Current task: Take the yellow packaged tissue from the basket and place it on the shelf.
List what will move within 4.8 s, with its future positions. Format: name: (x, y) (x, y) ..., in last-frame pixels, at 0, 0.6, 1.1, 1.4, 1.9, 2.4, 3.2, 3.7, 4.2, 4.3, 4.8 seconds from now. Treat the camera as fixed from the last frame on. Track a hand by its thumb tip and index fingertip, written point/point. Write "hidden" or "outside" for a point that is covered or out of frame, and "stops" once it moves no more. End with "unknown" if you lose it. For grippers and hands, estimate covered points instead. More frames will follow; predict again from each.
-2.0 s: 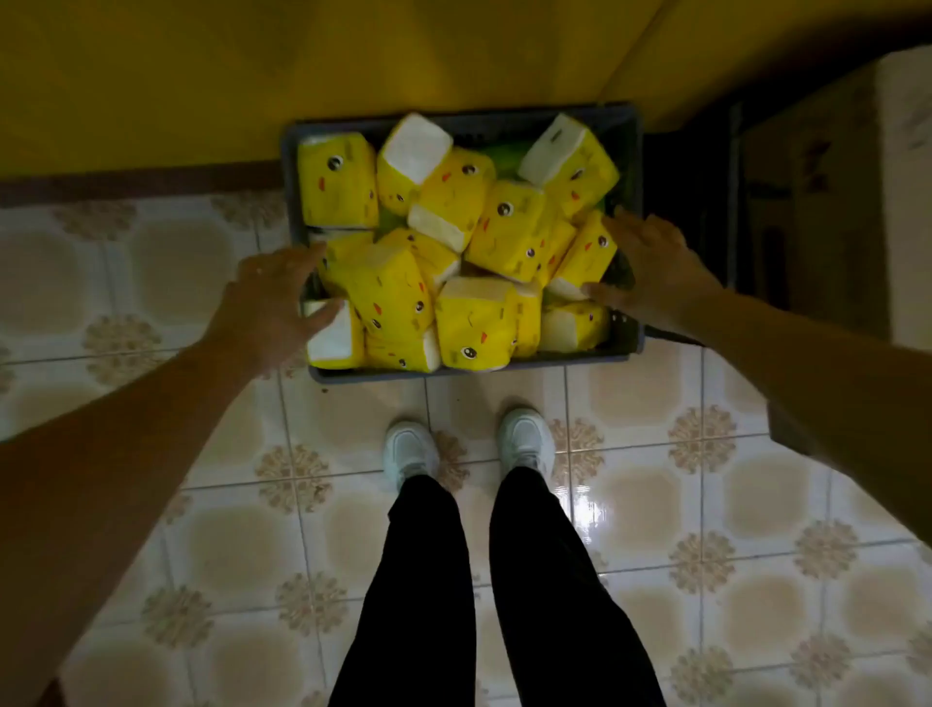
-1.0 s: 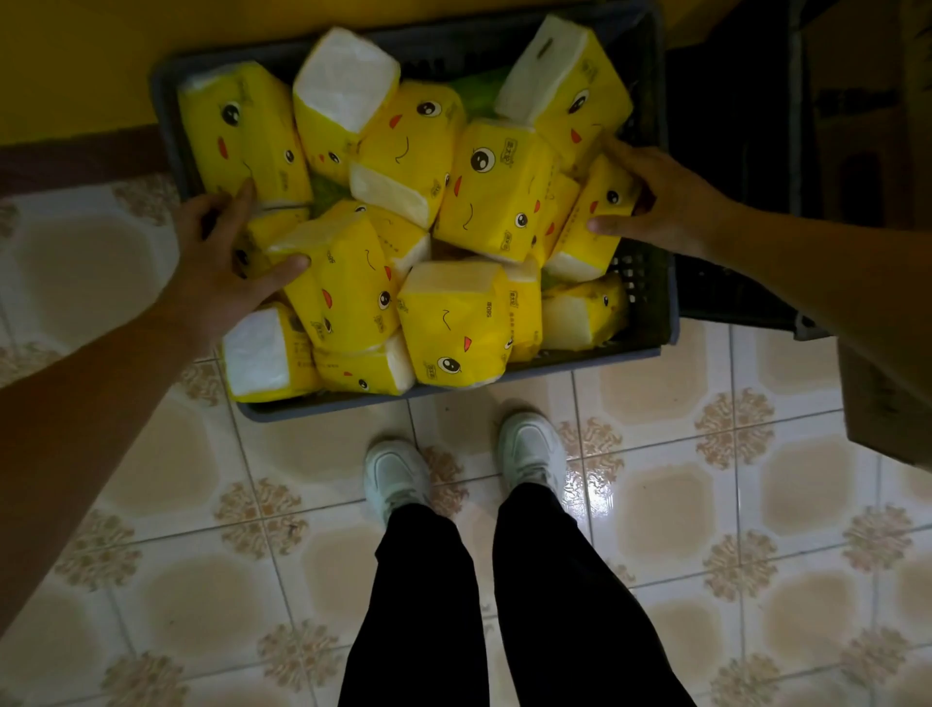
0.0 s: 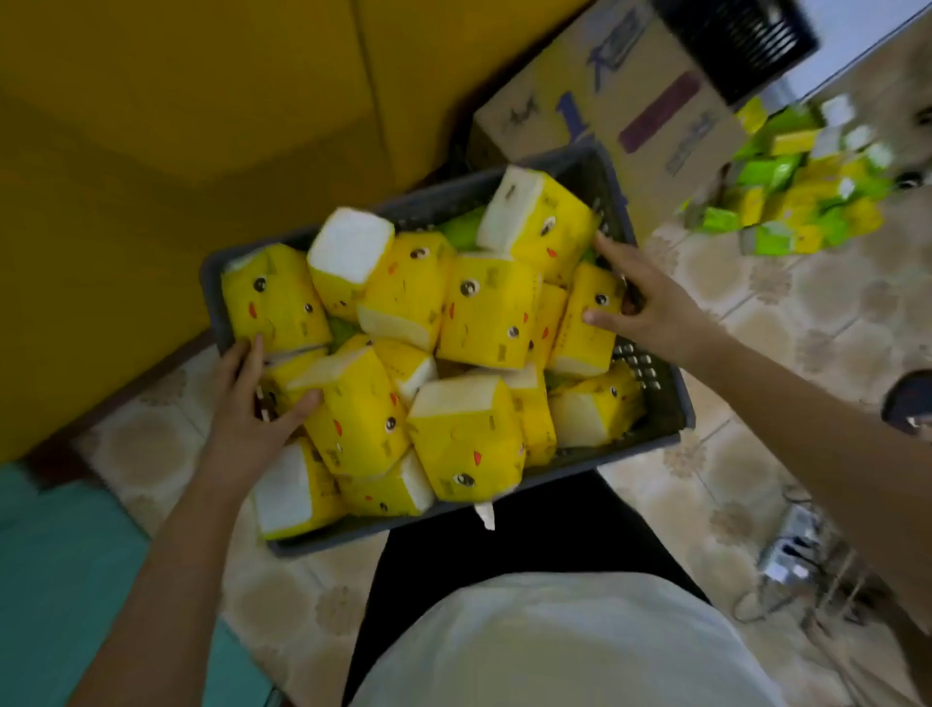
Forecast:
gray plastic basket of tissue packs: (444, 350) (759, 447) outside outside outside outside outside outside outside outside outside
left hand: (313, 393)/(264, 335) (558, 339)/(526, 194) outside outside outside outside outside outside outside outside outside
right hand: (586, 317)/(598, 239) outside outside outside outside outside outside outside outside outside outside

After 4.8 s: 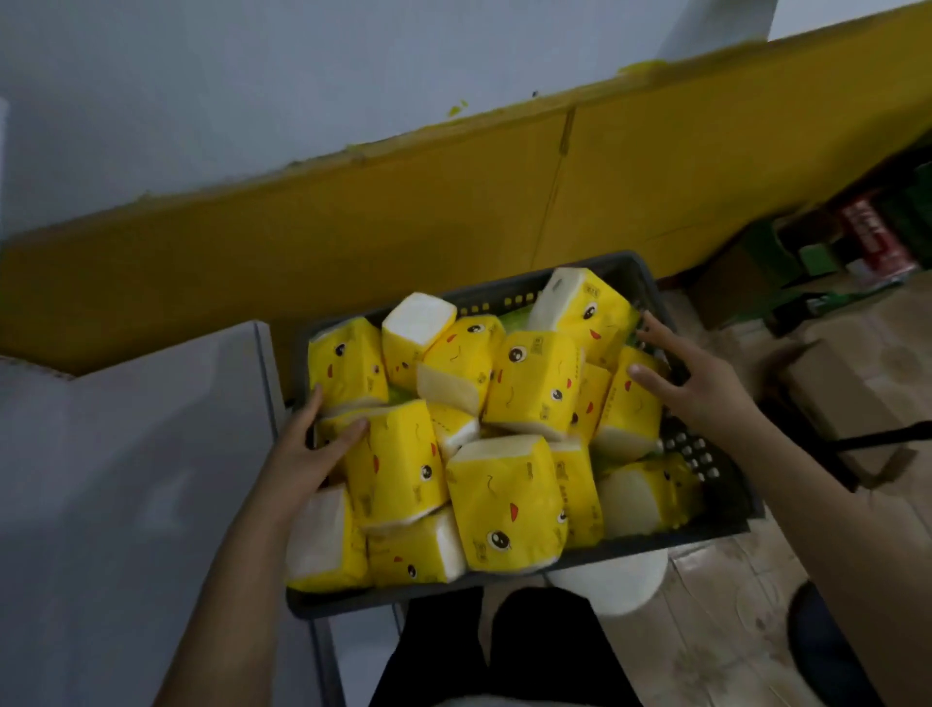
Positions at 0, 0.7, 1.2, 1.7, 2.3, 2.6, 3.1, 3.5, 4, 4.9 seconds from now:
gray plastic basket of tissue packs: (507, 434) (456, 395) (443, 401) (434, 408) stops
yellow tissue pack with cartoon face: (507, 503) (507, 503) (507, 503) (507, 503) (507, 503) (507, 503) (439, 424) (449, 386) (418, 262) (200, 293)
left hand: (360, 418)/(321, 377) (348, 379)/(314, 363) (365, 400)/(342, 388) (377, 411)/(355, 399) (377, 415)/(363, 405) (419, 427)/(416, 424) (440, 431)/(422, 411) (448, 371)/(447, 360) (392, 255)/(383, 252) (147, 333)/(116, 319)
right hand: (631, 369)/(642, 314) (505, 323)/(513, 299) (480, 361)/(484, 341) (473, 382)/(477, 364) (459, 383)/(470, 372) (444, 418)/(453, 419) (437, 429)/(449, 422) (455, 364)/(460, 368) (440, 229)/(459, 226) (205, 236)/(226, 216)

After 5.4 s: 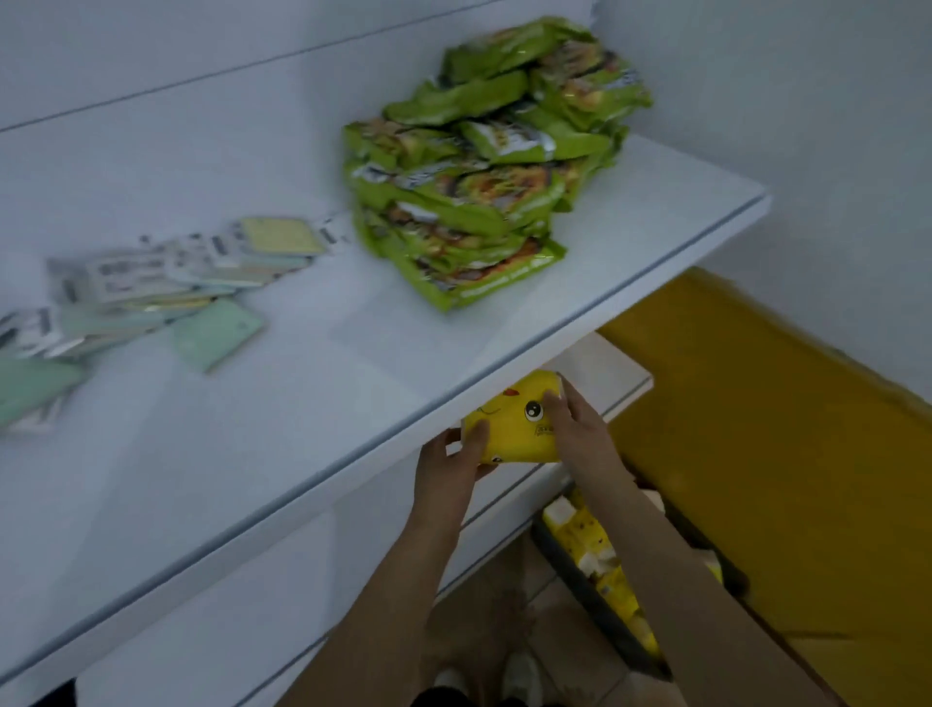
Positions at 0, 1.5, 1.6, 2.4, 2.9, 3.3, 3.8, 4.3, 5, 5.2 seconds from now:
yellow tissue pack with cartoon face: (515, 418) outside outside outside outside (259, 647) (242, 642) stops
left hand: (483, 422)/(471, 411) outside outside outside outside (263, 683)/(252, 670) (307, 668)/(298, 648) (476, 666)/(476, 636) (574, 575)/(572, 560) (586, 540)/(583, 540)
right hand: (550, 386)/(556, 370) outside outside outside outside/(261, 705) (263, 650)/(281, 623) (292, 629)/(303, 606) (503, 621)/(520, 609) (625, 577)/(642, 571) (614, 550)/(633, 541)

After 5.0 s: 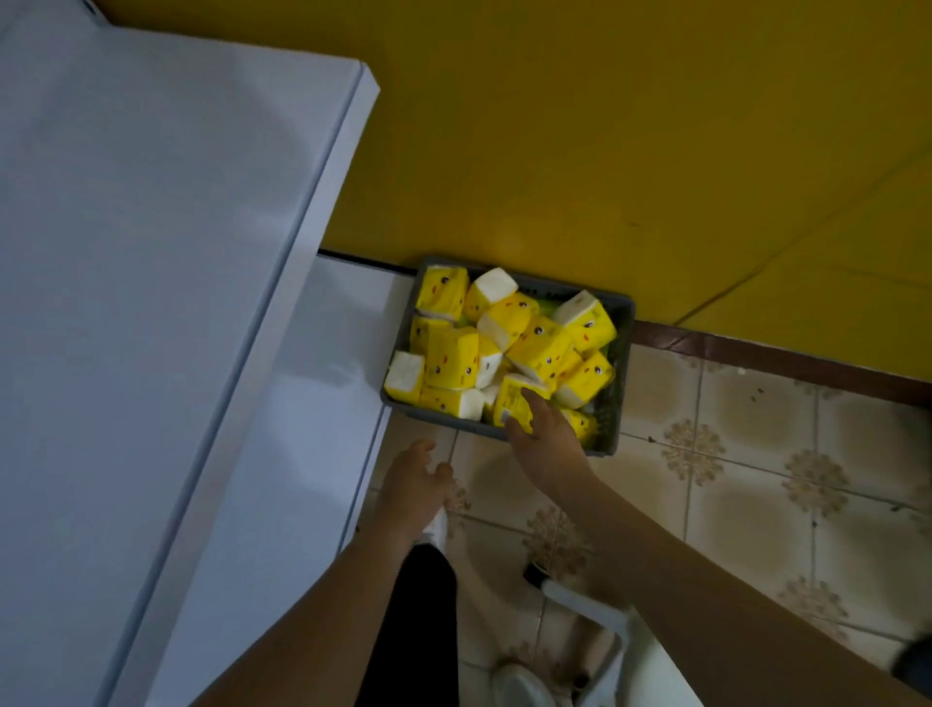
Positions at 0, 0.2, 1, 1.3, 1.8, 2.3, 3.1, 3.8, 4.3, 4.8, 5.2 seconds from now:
yellow tissue pack with cartoon face: (453, 357) (453, 357) (453, 355) (455, 356) (464, 346) (429, 371) (420, 592) outside outside outside outside
left hand: (444, 460)/(434, 438) (439, 395)/(439, 395) (444, 375)/(449, 379) (445, 375)/(449, 383) (445, 347)/(415, 357) (425, 367)/(407, 359) (398, 628)/(398, 598) outside outside outside outside
right hand: (507, 411)/(524, 382) (479, 382)/(496, 350) (449, 357)/(469, 345) (460, 354)/(473, 339) (475, 339)/(482, 332) (458, 369)/(473, 353) (452, 558)/(459, 522) outside outside outside outside

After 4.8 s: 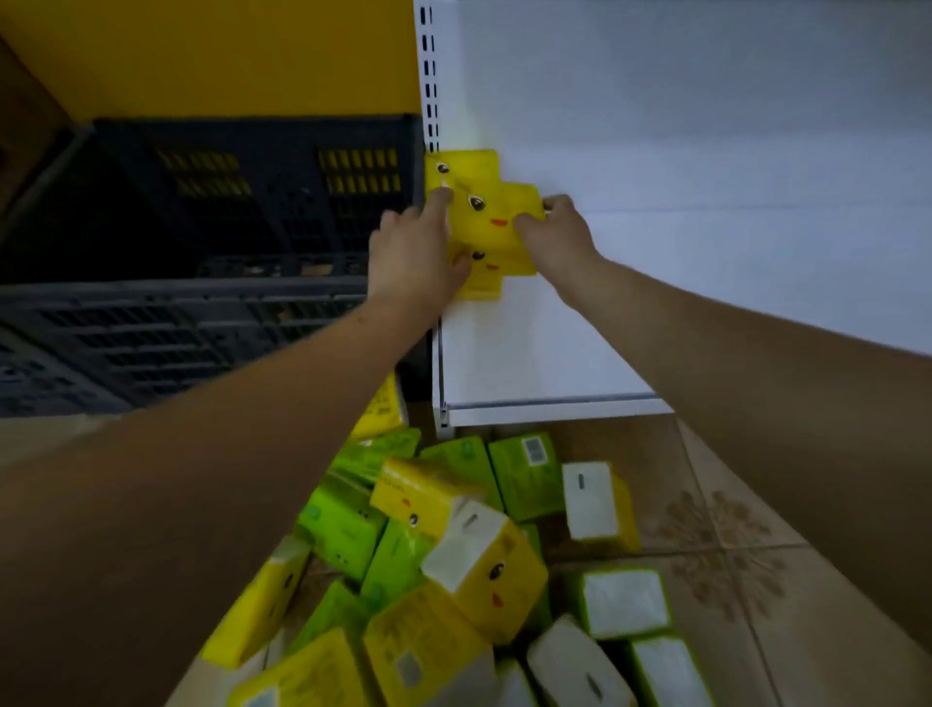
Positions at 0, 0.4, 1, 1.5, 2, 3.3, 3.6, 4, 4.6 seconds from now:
yellow tissue pack with cartoon face: (495, 226) (475, 234) (477, 210) stops
left hand: (462, 261)/(441, 197) (430, 267)/(439, 245) (525, 313)/(505, 245) unknown
right hand: (520, 217)/(537, 211) (508, 249)/(526, 246) (605, 246)/(653, 240) unknown

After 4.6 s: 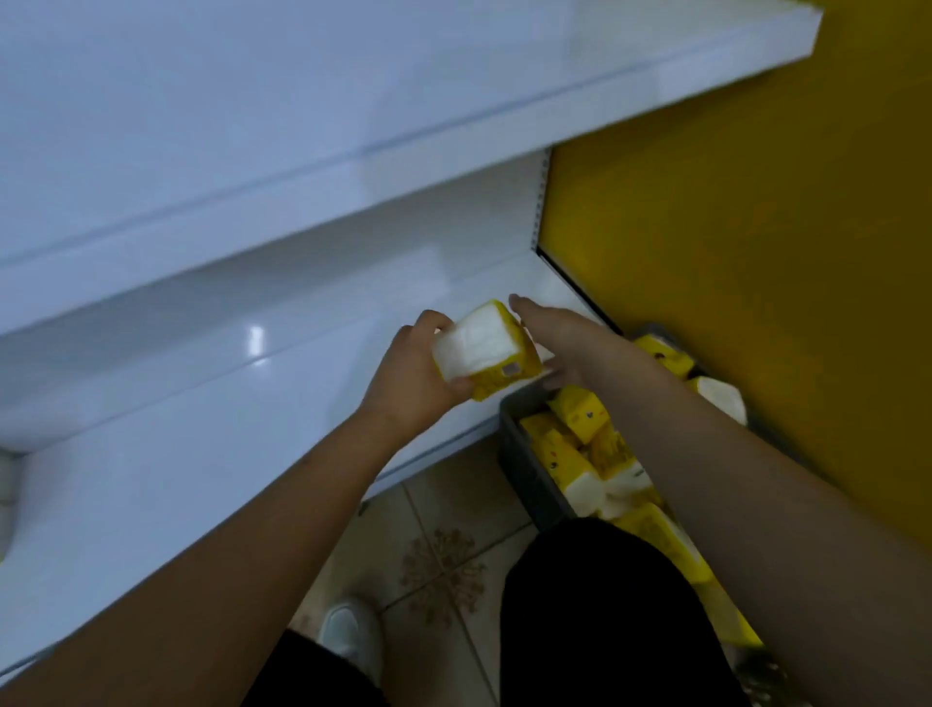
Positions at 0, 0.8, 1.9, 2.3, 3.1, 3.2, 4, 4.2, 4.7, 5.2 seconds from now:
yellow tissue pack with white end: (486, 350) outside (21, 475) (25, 468) stops
yellow tissue pack with winking face: (568, 469) (568, 469) (568, 469) (568, 469) (568, 469) (568, 469) (567, 465) (567, 468) (589, 426) (405, 281)
left hand: (472, 383)/(456, 333) outside unknown
right hand: (507, 295)/(519, 326) outside/(38, 468) (27, 457)/(53, 454) (4, 437)/(64, 435) (525, 306)/(536, 307) (638, 361)/(642, 356) (645, 558)/(685, 556) (652, 559)/(686, 553) (620, 538)/(629, 456) (413, 474)/(335, 427)

